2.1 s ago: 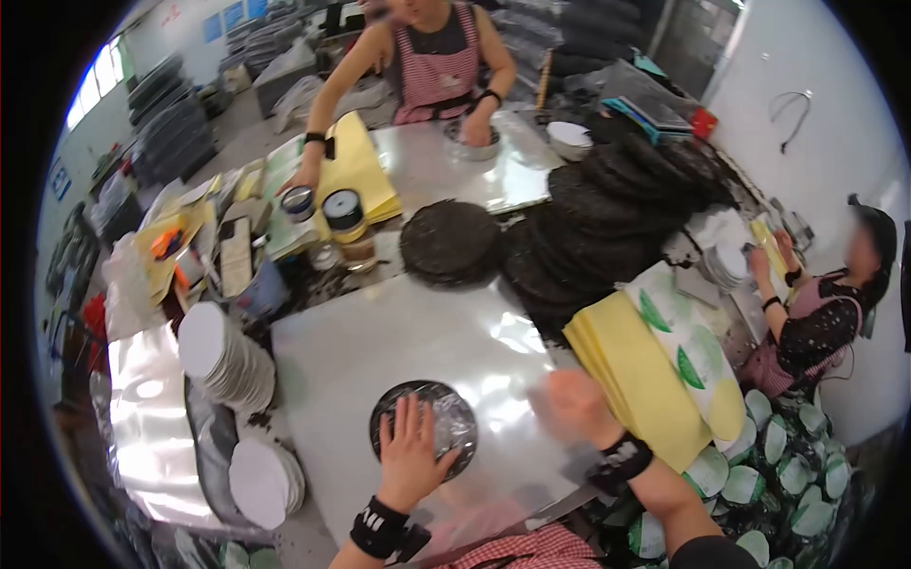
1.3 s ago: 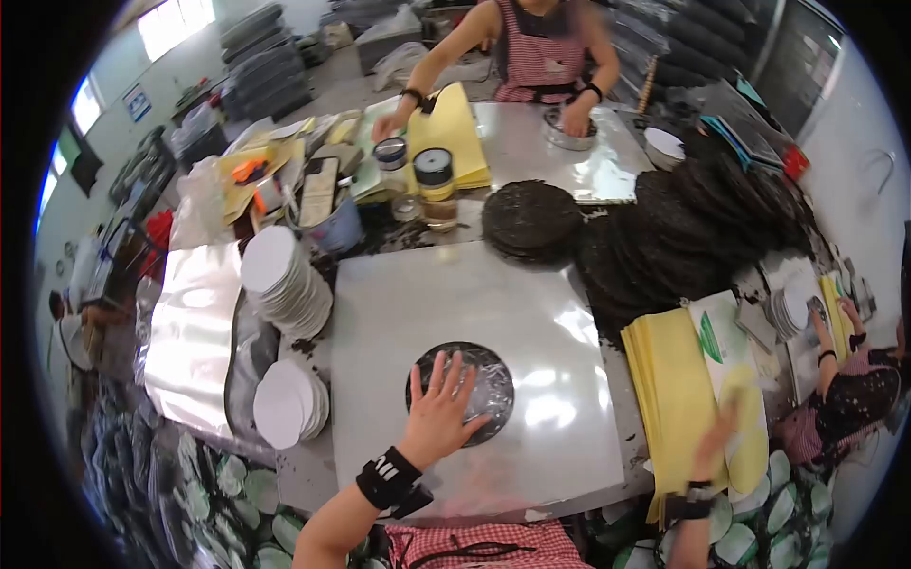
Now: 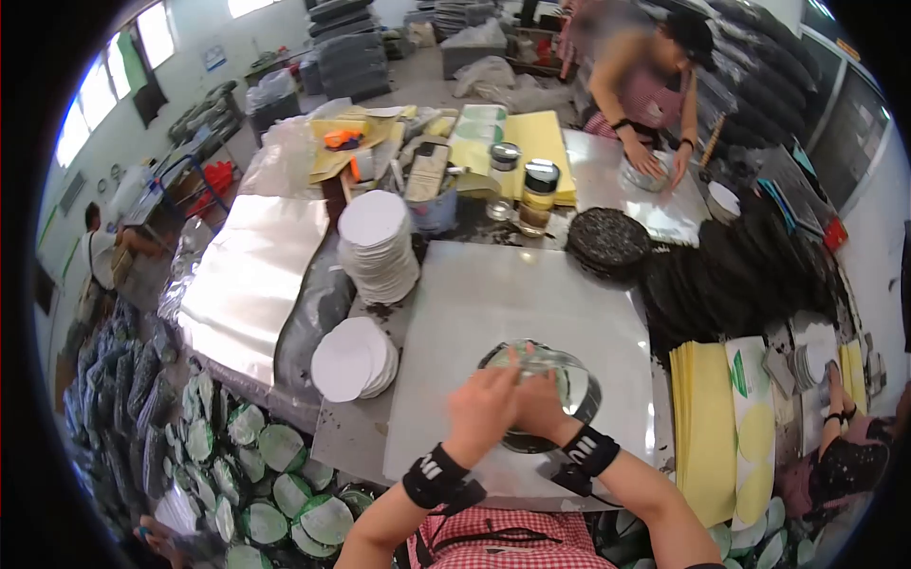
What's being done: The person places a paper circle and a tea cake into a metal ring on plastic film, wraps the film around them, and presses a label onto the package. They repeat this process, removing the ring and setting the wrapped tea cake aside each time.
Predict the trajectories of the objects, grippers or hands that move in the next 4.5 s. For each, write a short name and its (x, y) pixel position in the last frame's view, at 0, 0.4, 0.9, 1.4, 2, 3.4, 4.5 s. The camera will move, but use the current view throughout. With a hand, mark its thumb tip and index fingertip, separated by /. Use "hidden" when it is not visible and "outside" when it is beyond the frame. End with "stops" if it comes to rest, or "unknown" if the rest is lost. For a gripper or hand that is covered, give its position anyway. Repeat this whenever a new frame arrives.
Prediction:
metal ring: (549, 398) (496, 467) (496, 443) (496, 492) (530, 363) stops
dark round tea cake: (521, 391) (304, 478) hidden hidden hidden hidden hidden
dark round tea cake: (609, 238) (609, 238) (609, 238) (609, 238) (609, 238) (536, 351) (531, 365)
clear plastic film sheet: (521, 391) (304, 478) hidden hidden hidden hidden hidden
clear plastic film sheet: hidden hidden (511, 352) (528, 370) stops
round green and white label: (521, 384) (304, 478) hidden hidden hidden hidden hidden
left hand: (512, 390)/(517, 368) (490, 429)/(486, 421) (432, 474)/(428, 467) (432, 460)/(430, 456) (360, 389)/(343, 364) (520, 423)/(526, 410) (483, 493)/(484, 484)
right hand: (500, 401)/(500, 367) (481, 441)/(485, 428) (529, 481)/(537, 459) (534, 530)/(543, 508) (550, 500)/(550, 485) (538, 411)/(542, 373) (536, 398)/(550, 352)

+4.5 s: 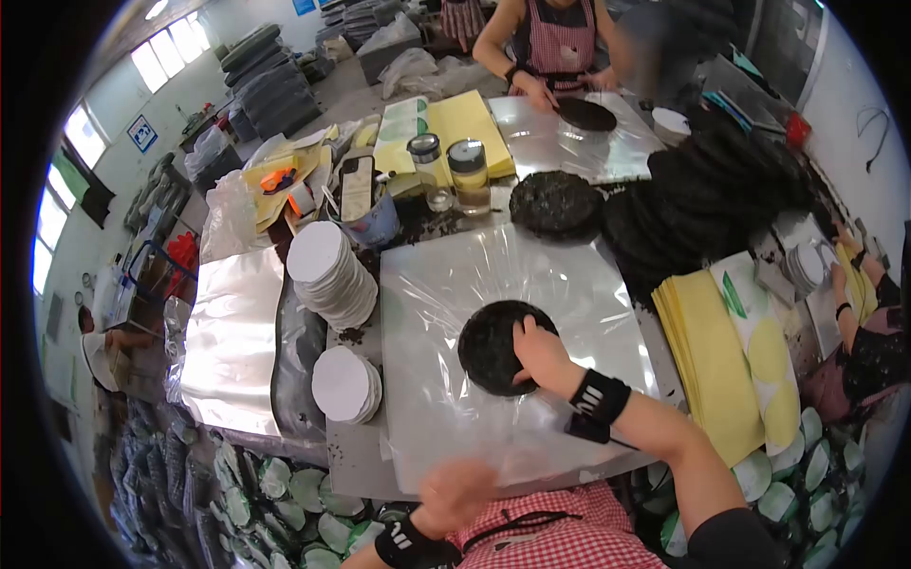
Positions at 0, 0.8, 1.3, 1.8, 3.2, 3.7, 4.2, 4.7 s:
metal ring: (508, 350) (508, 350) (508, 350) (508, 350) (508, 350) (508, 350) (508, 350) (515, 370)
dark round tea cake: (508, 347) (488, 368) stops
clear plastic film sheet: (508, 356) (510, 360) (497, 366) (489, 362) (495, 366) (491, 364) (490, 368) (482, 371)
round green and white label: (743, 292) (743, 292) (743, 292) (743, 292) (743, 288) (536, 354) (485, 359) (477, 367)
left hand: (487, 489)/(485, 481) (497, 394)/(479, 384) (518, 394)/(501, 344) (487, 377)/(481, 371) (518, 396)/(498, 344) (512, 390)/(491, 343) (482, 381)/(475, 350) (478, 400)/(474, 363)
right hand: (522, 379)/(523, 329) (570, 398)/(579, 370) (499, 373)/(497, 343) (513, 317)/(491, 323) (729, 310)/(730, 302) (541, 402)/(544, 393) (486, 370)/(482, 325) (465, 401)/(452, 359)

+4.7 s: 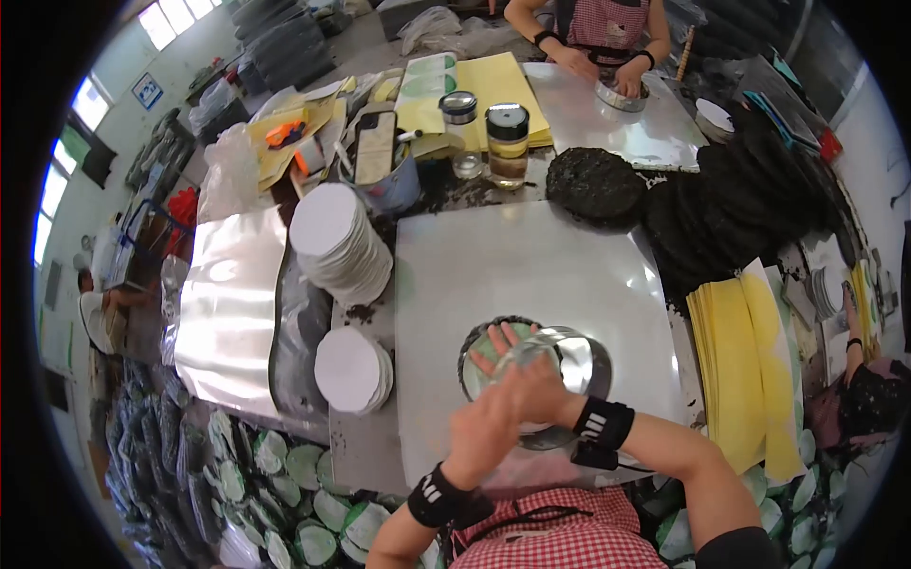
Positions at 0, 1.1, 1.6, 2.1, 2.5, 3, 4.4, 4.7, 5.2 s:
metal ring: (558, 381) (511, 471) (536, 335) (544, 343) stops
dark round tea cake: (595, 185) (595, 185) (595, 185) (595, 185) (594, 186) (649, 152) (538, 333) (546, 346) (546, 346)
white paper circle: hidden (347, 371) (347, 371) (352, 367) (355, 371) (410, 358) hidden hidden hidden
left hand: (507, 405)/(508, 366) (424, 471)/(426, 466) (428, 467)/(430, 450) (389, 402)/(378, 388) (384, 378)/(350, 373) (407, 384)/(406, 368) (508, 471)/(491, 461) (473, 438)/(471, 430) (544, 401)/(546, 365)
right hand: (488, 399)/(477, 353) (556, 505)/(565, 484) (547, 424)/(556, 397) (619, 271)/(617, 255) (586, 224)/(587, 195) (660, 188)/(658, 175) (547, 364)/(549, 320) (594, 403)/(596, 371) (672, 416)/(683, 398)

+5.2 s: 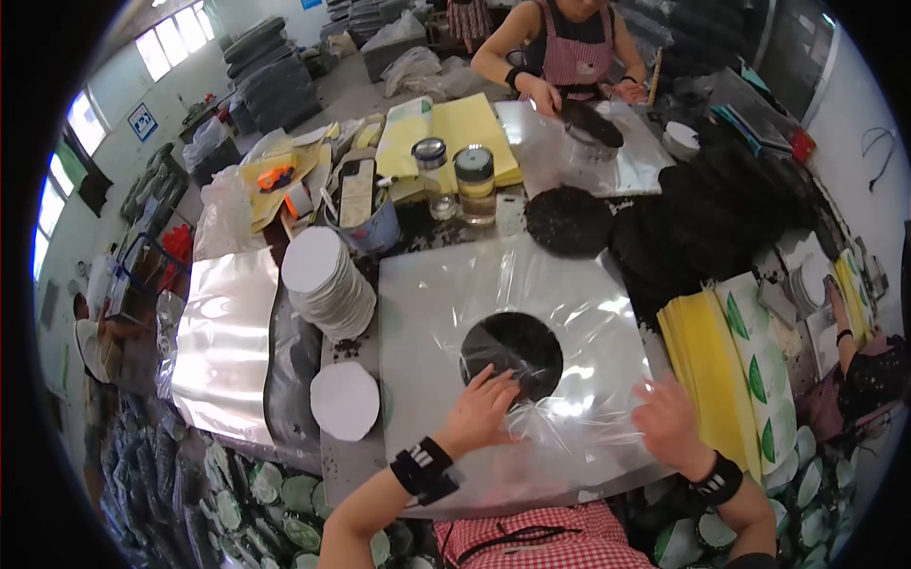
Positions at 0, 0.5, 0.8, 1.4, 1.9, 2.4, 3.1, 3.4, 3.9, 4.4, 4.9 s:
metal ring: (511, 360) (511, 360) (511, 360) (511, 360) (511, 360) (511, 360) (511, 360) (511, 360) (511, 360) (552, 403) (505, 465)
dark round tea cake: (511, 358) (511, 358) (511, 358) (511, 358) (511, 358) (511, 358) (511, 358) (511, 358) (511, 358) (506, 378) (274, 560)
clear plastic film sheet: (512, 363) (511, 353) (505, 343) (519, 361) (519, 368) (524, 372) (521, 371) (517, 375) (517, 375) (506, 377) (274, 560)
round green and white label: (779, 434) (779, 434) (779, 434) (779, 434) (779, 434) (781, 434) (684, 357) (515, 373) (515, 380) (509, 377) (274, 560)
left hand: (519, 420)/(517, 386) (514, 381)/(501, 358) (446, 336)/(447, 326) (523, 401)/(510, 370) (542, 400)/(526, 353) (535, 394)/(529, 349) (534, 395)/(522, 361) (537, 403)/(535, 370) (461, 386)/(444, 366) (523, 421)/(518, 378) (460, 463)/(456, 448)
right hand: (642, 425)/(650, 406) (529, 359)/(573, 309) (520, 379)/(508, 364) (547, 355)/(522, 348) (528, 387)/(528, 380) (761, 459)/(771, 445) (650, 397)/(676, 354) (531, 425)/(529, 365) (495, 404)/(475, 368) (511, 401)/(505, 366) (514, 453)/(503, 434)

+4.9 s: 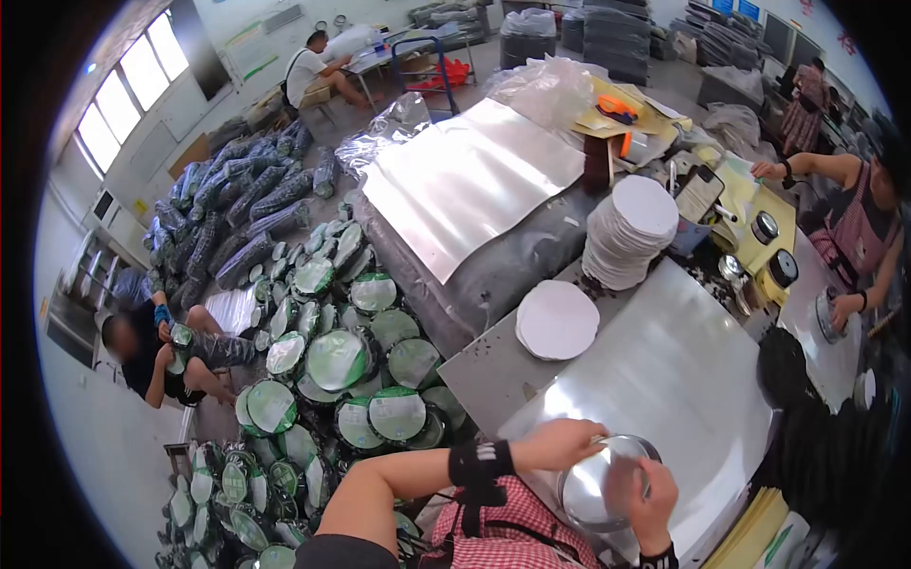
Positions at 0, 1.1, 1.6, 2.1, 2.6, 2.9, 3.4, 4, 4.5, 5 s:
metal ring: (609, 484) (689, 418) stops
dark round tea cake: (783, 367) (783, 367) (783, 367) (805, 367) (704, 416) (683, 415) (688, 415) (685, 423) stops
clear plastic film sheet: (655, 405) (669, 417) (668, 418) (668, 418) (668, 418) (668, 418) (668, 418) (668, 418) (675, 411) (685, 423)
white paper circle: (557, 319) (557, 319) (561, 318) (708, 397) hidden hidden hidden hidden hidden hidden
left hand: (591, 452)/(600, 440) (534, 441)/(540, 437) (560, 362)/(564, 337) (679, 425)/(693, 421) (663, 440)/(694, 399) (651, 434)/(702, 385) (694, 348)/(705, 317) (602, 455)/(621, 437) (650, 450)/(681, 419) (677, 445)/(671, 429)
right hand: (631, 482)/(642, 463) (656, 470)/(704, 450) (703, 515)/(710, 500) (800, 408)/(812, 388) (678, 467)/(727, 411) (691, 422)/(709, 393) (661, 441)/(688, 400) (647, 432)/(679, 383) (743, 429)/(757, 411) (684, 483)/(728, 466)

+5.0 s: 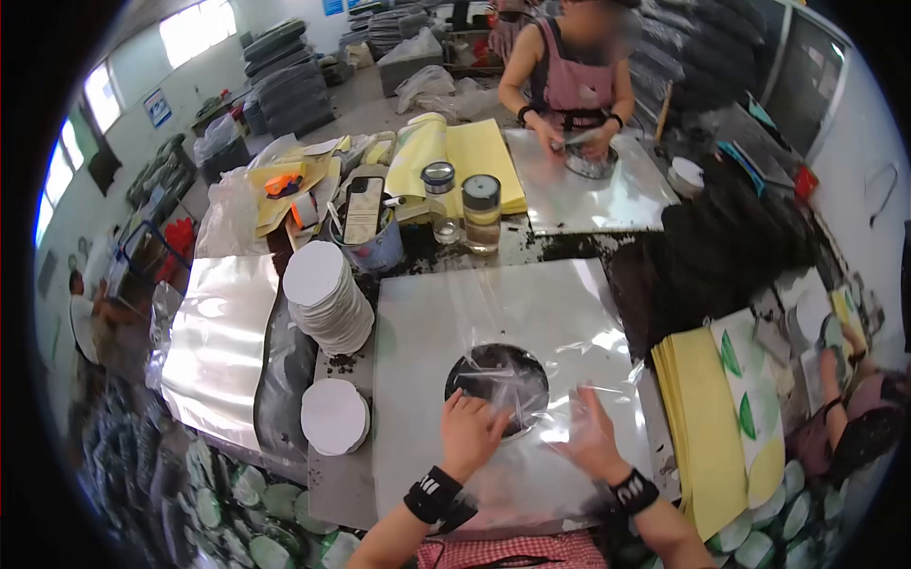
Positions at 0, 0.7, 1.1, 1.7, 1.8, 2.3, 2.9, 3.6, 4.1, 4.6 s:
metal ring: (497, 391) (497, 391) (497, 391) (497, 391) (497, 391) (497, 391) (497, 391) (508, 403) (506, 470) (485, 472)
round green and white label: (760, 410) (760, 410) (760, 410) (761, 408) (761, 407) (769, 410) (511, 393) (501, 401) (324, 522) hidden
left hand: (510, 419)/(491, 414) (507, 402)/(479, 361) (502, 393)/(502, 377) (522, 416)/(513, 374) (521, 419)/(511, 378) (521, 419)/(514, 378) (521, 424)/(524, 390) (460, 418)/(455, 387) (457, 481)/(452, 455) (406, 517)/(402, 509)
right hand: (554, 435)/(580, 387) (522, 360)/(519, 337) (504, 392)/(510, 388) (740, 432)/(749, 413) (739, 435)/(744, 422) (770, 425)/(770, 422) (522, 445)/(523, 395) (480, 440)/(466, 394) (464, 479)/(451, 461) (519, 514)/(520, 486)

